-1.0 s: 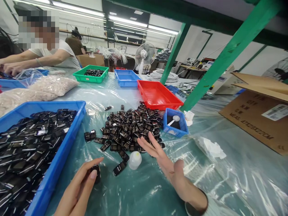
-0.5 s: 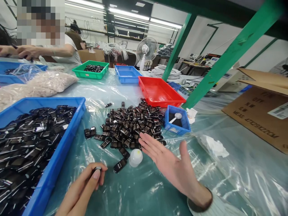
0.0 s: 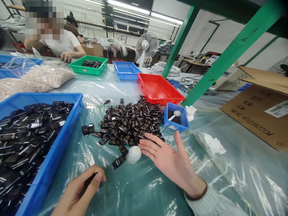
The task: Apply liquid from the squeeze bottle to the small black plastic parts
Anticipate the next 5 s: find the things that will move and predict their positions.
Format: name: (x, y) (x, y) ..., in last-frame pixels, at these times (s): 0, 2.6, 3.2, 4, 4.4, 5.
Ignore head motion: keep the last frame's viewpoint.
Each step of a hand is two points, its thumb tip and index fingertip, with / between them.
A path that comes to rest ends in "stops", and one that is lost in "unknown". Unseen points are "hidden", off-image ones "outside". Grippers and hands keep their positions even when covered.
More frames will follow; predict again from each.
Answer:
translucent squeeze bottle with yellow nozzle: (134, 154) (134, 154) (129, 156) (137, 160) (137, 178) (134, 179)
small black plastic part: (90, 181) (98, 195) (104, 177) (97, 175) (94, 176) (97, 181)
left hand: (103, 171)/(102, 185) (114, 187)/(114, 191) (104, 185)/(112, 164) (105, 176)/(106, 167) (101, 177)/(105, 164) (103, 185)/(108, 169)
right hand: (174, 128)/(145, 133) (161, 165)/(153, 135) (140, 158)/(137, 150) (141, 165)/(138, 150) (139, 182)/(136, 166) (135, 184)/(130, 167)

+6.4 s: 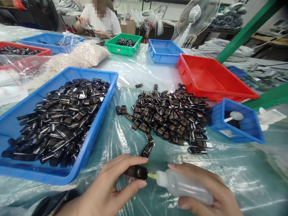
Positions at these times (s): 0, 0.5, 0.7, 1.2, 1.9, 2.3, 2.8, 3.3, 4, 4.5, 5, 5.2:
translucent squeeze bottle with yellow nozzle: (184, 186) (185, 182) (187, 183) (188, 184) (187, 183) (192, 160) (181, 154) stops
small black plastic part: (137, 172) (141, 166) (139, 167) (141, 171) (141, 173) (136, 160) (132, 156) (138, 164) (145, 179) (147, 188) hidden hidden
left hand: (144, 178)/(149, 162) (135, 164)/(150, 162) (138, 168)/(146, 155) (139, 175)/(147, 163) (138, 177)/(148, 165) (134, 162)/(142, 152) (131, 156)/(138, 150) (137, 166)/(145, 154) (141, 182)/(153, 177) (143, 189)/(158, 181) (114, 150)/(120, 123) (157, 172)/(152, 146)
right hand: (175, 197)/(171, 169) (177, 190)/(172, 163) (179, 193)/(172, 164) (183, 196)/(175, 166) (182, 197)/(174, 166) (186, 165)/(183, 141) (191, 174)/(194, 171) (158, 181)/(152, 186) (163, 181)/(163, 184) (157, 186)/(153, 178) (205, 171)/(236, 151) (174, 156)/(180, 145)

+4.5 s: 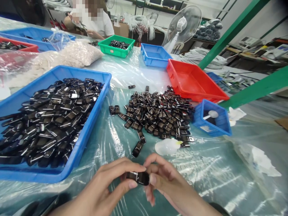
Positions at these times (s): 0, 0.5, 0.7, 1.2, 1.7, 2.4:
translucent squeeze bottle with yellow nozzle: (167, 147) (167, 147) (168, 147) (169, 147) (165, 150) (179, 167)
small black plastic part: (137, 149) (137, 149) (140, 147) (136, 154) (131, 159) (123, 170)
left hand: (135, 179)/(147, 170) (109, 145)/(114, 120) (147, 164)/(143, 141) (140, 158)/(145, 150) (136, 152)/(144, 164) (139, 166)/(126, 182)
right hand: (147, 174)/(144, 169) (186, 158)/(207, 140) (162, 150)/(167, 140) (164, 152)/(166, 140) (161, 154)/(162, 142) (172, 170)/(171, 154)

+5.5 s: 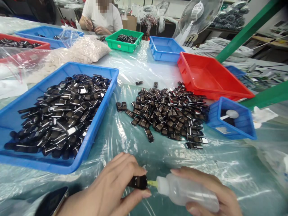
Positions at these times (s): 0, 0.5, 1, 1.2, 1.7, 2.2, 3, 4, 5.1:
translucent squeeze bottle with yellow nozzle: (187, 193) (187, 191) (186, 190) (186, 189) (190, 191) (186, 188) (187, 156) (181, 151) (181, 151)
small black plastic part: (138, 182) (139, 184) (139, 181) (139, 178) (142, 182) (141, 181) (129, 156) (140, 167) hidden
left hand: (148, 187)/(145, 178) (151, 191)/(145, 180) (149, 185)/(150, 179) (146, 183)/(147, 179) (145, 193)/(151, 177) (146, 189)/(150, 177) (133, 157)/(137, 156) (140, 171)/(149, 161) (96, 126)/(93, 97)

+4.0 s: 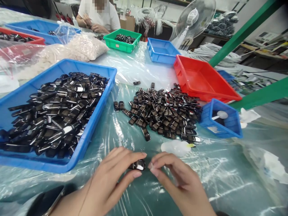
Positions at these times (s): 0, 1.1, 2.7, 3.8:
crumpled white tissue: (275, 167) (275, 167) outside outside
left hand: (136, 169)/(146, 159) (95, 125)/(92, 95) unknown
right hand: (153, 167)/(153, 171) (169, 200)/(176, 207) (285, 162)/(280, 161) (167, 152)/(167, 141)

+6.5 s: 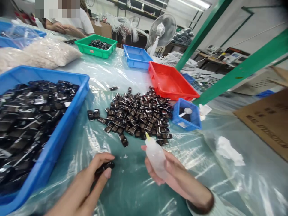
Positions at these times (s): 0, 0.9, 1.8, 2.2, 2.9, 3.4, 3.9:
translucent squeeze bottle with yellow nozzle: (156, 157) (153, 172) (154, 179) stops
small black plastic part: (105, 167) (105, 163) (111, 177) (111, 178) (111, 178) (111, 177) (112, 182)
left hand: (111, 169)/(114, 161) (111, 164)/(115, 152) (113, 181)/(118, 165) (113, 184)/(119, 166) (113, 182)/(119, 164) (110, 181)/(122, 164) (110, 187)/(120, 168)
right hand: (166, 159)/(143, 149) (145, 177)/(141, 161) (143, 186)/(140, 164) (143, 185)/(139, 164) (144, 187)/(139, 164) (145, 189)/(140, 163) (144, 191)/(138, 163)

